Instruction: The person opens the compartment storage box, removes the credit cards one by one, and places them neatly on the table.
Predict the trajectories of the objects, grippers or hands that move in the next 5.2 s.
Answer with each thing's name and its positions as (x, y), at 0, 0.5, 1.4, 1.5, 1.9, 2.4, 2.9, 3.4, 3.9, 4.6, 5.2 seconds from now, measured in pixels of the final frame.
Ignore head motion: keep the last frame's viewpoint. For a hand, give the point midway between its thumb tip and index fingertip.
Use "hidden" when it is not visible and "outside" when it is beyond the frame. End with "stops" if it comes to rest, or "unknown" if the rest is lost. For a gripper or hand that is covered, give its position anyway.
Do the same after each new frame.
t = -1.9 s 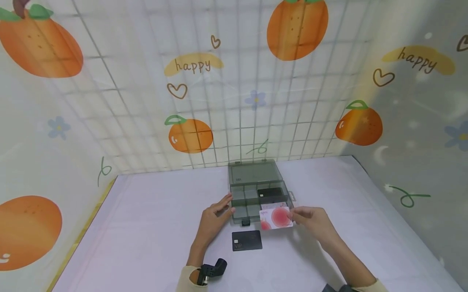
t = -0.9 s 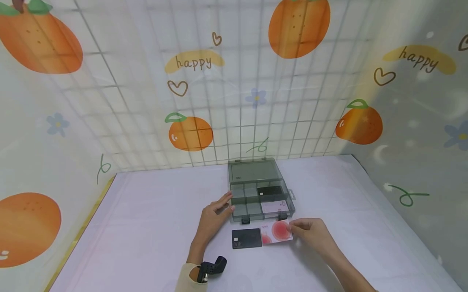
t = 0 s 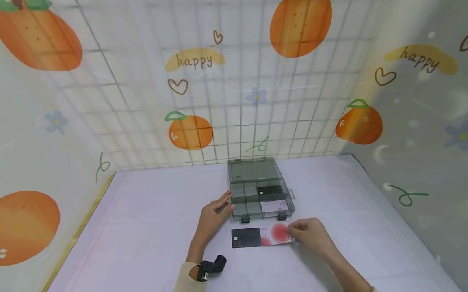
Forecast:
left hand: (231, 200) (231, 200) (231, 200) (231, 200) (231, 200) (231, 200) (260, 211) (269, 208) (264, 204) (267, 194) (269, 195)
right hand: (286, 230) (286, 231) (288, 226) (290, 219) (291, 200) (285, 199) stops

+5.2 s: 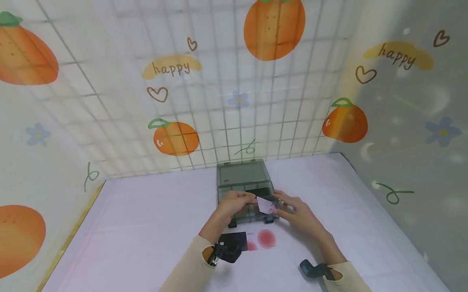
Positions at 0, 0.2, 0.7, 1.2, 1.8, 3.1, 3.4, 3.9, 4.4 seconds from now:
pale pink floral card: (266, 206) (268, 204) (266, 205) (258, 200) (245, 207) (233, 229) (231, 235) (229, 248) (230, 256)
left hand: (254, 198) (260, 200) (258, 201) (244, 200) (230, 208) (217, 229) (215, 237) (212, 249) (214, 257)

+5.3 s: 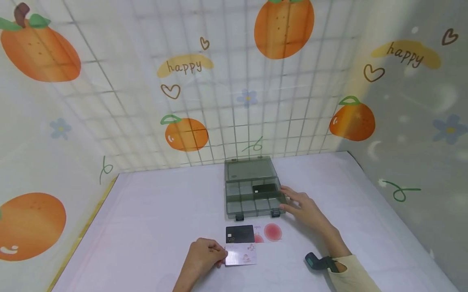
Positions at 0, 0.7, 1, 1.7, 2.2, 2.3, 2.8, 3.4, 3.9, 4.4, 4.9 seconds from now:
left hand: (225, 255) (223, 237) (221, 224) (231, 197) (239, 186) (241, 185) (252, 186) (259, 189) (255, 183) stops

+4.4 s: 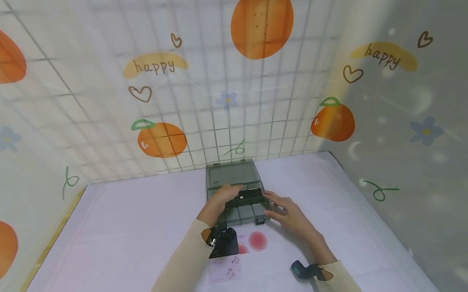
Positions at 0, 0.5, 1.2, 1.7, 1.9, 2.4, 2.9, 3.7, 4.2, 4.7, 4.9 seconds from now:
black chip card: (250, 195) (250, 194) (252, 192) (253, 190) (252, 187) (247, 186) (247, 192) (249, 218) (251, 236) (254, 251) (255, 257)
left hand: (237, 187) (239, 189) (238, 187) (241, 188) (240, 185) (233, 185) (231, 193) (231, 217) (233, 236) (236, 250) (239, 255)

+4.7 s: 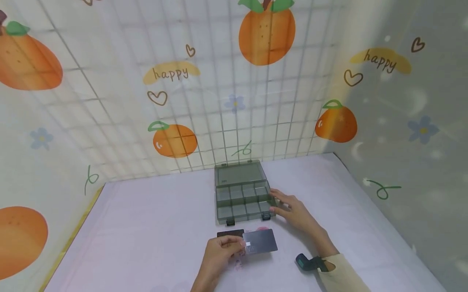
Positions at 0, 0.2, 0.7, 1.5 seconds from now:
black chip card: (260, 242) (261, 248) (263, 253) (263, 254)
left hand: (243, 241) (246, 246) (247, 253) (245, 254)

